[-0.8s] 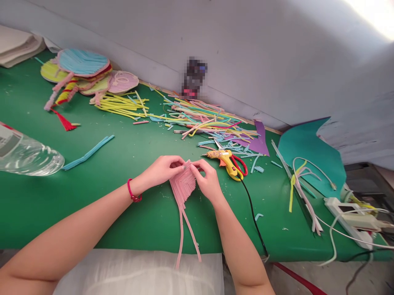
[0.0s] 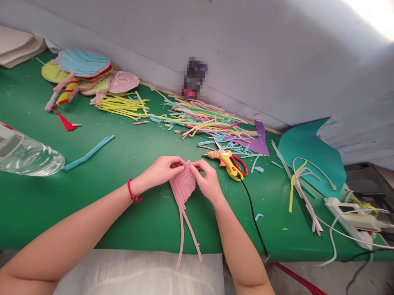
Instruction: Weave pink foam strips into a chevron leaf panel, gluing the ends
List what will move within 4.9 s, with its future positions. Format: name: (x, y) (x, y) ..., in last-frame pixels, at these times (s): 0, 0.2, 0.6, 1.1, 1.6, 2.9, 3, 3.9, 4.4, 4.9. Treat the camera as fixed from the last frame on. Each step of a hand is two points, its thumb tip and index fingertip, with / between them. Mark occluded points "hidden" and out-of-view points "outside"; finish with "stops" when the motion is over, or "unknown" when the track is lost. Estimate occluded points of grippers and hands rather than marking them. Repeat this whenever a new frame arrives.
right hand: (192, 166)/(188, 170) (192, 166)/(188, 170) (192, 165)/(189, 170) (196, 163)/(194, 167) (197, 163)/(196, 169) (207, 158)/(205, 164) (207, 158)/(204, 163) (195, 165)/(194, 167) (197, 162)/(199, 165) (230, 152)/(227, 158)

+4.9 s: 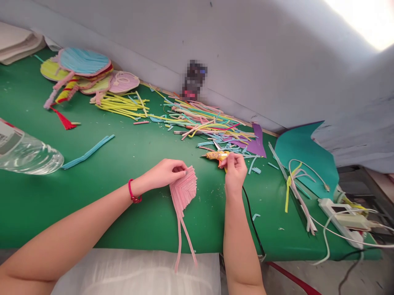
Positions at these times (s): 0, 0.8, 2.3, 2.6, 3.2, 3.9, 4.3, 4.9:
pink woven chevron leaf panel: (183, 189) (183, 191) (180, 165) (177, 154) (186, 149) (183, 151) (186, 149) (176, 137)
left hand: (187, 172)/(188, 176) (188, 174)/(188, 178) (177, 148)/(178, 149) (170, 140)/(172, 138) (175, 143)/(176, 141) (187, 158)/(187, 158) (186, 156)/(187, 154) (175, 144)/(175, 143)
right hand: (229, 153)/(226, 159) (200, 161)/(200, 166) (235, 153)/(231, 154) (216, 158)/(212, 158) (204, 159)/(193, 157) (207, 155)/(198, 154) (207, 154)/(198, 154) (222, 164)/(229, 157)

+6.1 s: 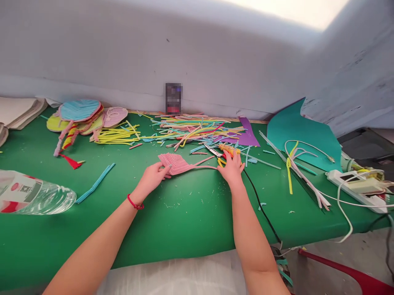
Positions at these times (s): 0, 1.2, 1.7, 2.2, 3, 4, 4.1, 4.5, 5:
pink woven chevron leaf panel: (176, 164) (172, 169) (170, 168) (171, 169) (174, 169) stops
long pink strip: hidden hidden hidden (189, 103) (181, 135) (199, 144) (204, 160) (221, 159) (215, 171)
left hand: (173, 166)/(172, 171) (171, 168)/(170, 180) (174, 170)/(174, 181) (174, 170)/(173, 180) (178, 138)/(179, 144) (163, 166)/(163, 177) (168, 172)/(165, 182) (172, 175)/(170, 183) (165, 166)/(167, 164)
right hand: (219, 167)/(224, 153) (187, 129)/(185, 130) (183, 126)/(183, 128) (188, 106)/(185, 108) (184, 139)/(179, 138) (201, 148)/(191, 145) (201, 164)/(190, 161) (214, 160)/(209, 161) (210, 161)/(204, 163)

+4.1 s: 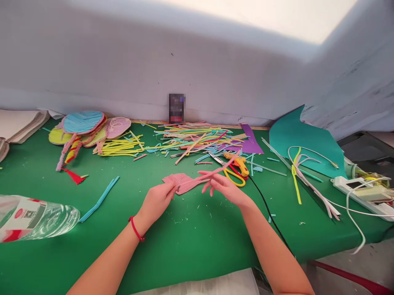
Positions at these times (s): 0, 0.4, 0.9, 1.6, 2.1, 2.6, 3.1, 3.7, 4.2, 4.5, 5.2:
long pink strip: (212, 173) (229, 170) (222, 182) (215, 186) (216, 182) (214, 185) (211, 186) (212, 185) stops
left hand: (175, 186)/(172, 196) (179, 189)/(177, 196) (171, 179)/(173, 176) (182, 190)/(182, 178) (181, 190)/(182, 178) (180, 190)/(182, 177) (180, 190)/(182, 177) (201, 206)/(198, 184) (201, 206)/(199, 186) (202, 207)/(200, 186) (193, 200)/(193, 181)
right hand: (210, 178)/(198, 174) (221, 172)/(216, 173) (217, 172)/(210, 173) (210, 176)/(205, 180) (215, 171)/(208, 169) (207, 176)/(202, 177) (207, 178)/(201, 176) (207, 177)/(202, 175) (205, 177)/(201, 177) stops

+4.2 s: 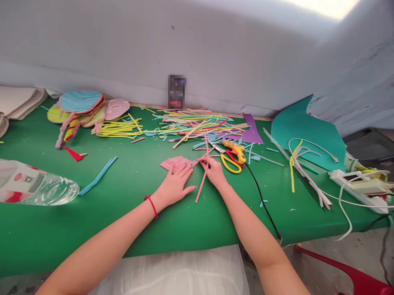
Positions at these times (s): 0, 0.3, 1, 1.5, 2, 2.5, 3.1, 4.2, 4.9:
left hand: (195, 188)/(195, 169) (196, 188)/(195, 170) (188, 182)/(189, 164) (187, 186)/(190, 166) unknown
right hand: (201, 162)/(197, 162) (200, 162)/(197, 163) (200, 162)/(198, 163) (200, 162)/(198, 163) (191, 167)/(195, 164) (191, 166)/(194, 163) (196, 162)/(195, 163) (199, 159)/(198, 158) (196, 160)/(195, 157)

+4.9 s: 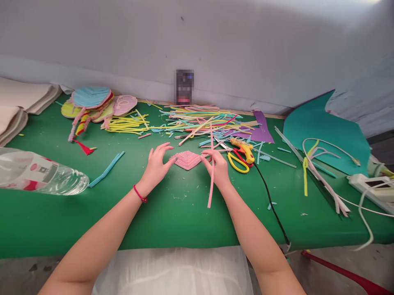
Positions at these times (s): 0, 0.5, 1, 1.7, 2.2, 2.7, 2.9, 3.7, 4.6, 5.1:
long pink strip: (213, 166) (196, 179) (213, 171) (224, 167) (223, 169) (207, 165) (210, 161) (206, 164) (201, 168) (200, 177)
left hand: (176, 158)/(175, 150) (183, 165)/(184, 155) (187, 169)/(190, 163) (198, 198)/(199, 200) (196, 197)/(205, 199) (197, 196)/(212, 191) (191, 191)/(205, 193) (181, 164)/(184, 164) (162, 148)/(165, 147) (196, 183)/(194, 163)
right hand: (202, 158)/(202, 154) (181, 175)/(180, 176) (198, 163)/(197, 167) (209, 155)/(208, 159) (218, 155)/(212, 146) (209, 157)/(201, 147) (214, 157)/(210, 142) (208, 160)/(207, 160) (197, 166)/(198, 170) (191, 173)/(192, 178)

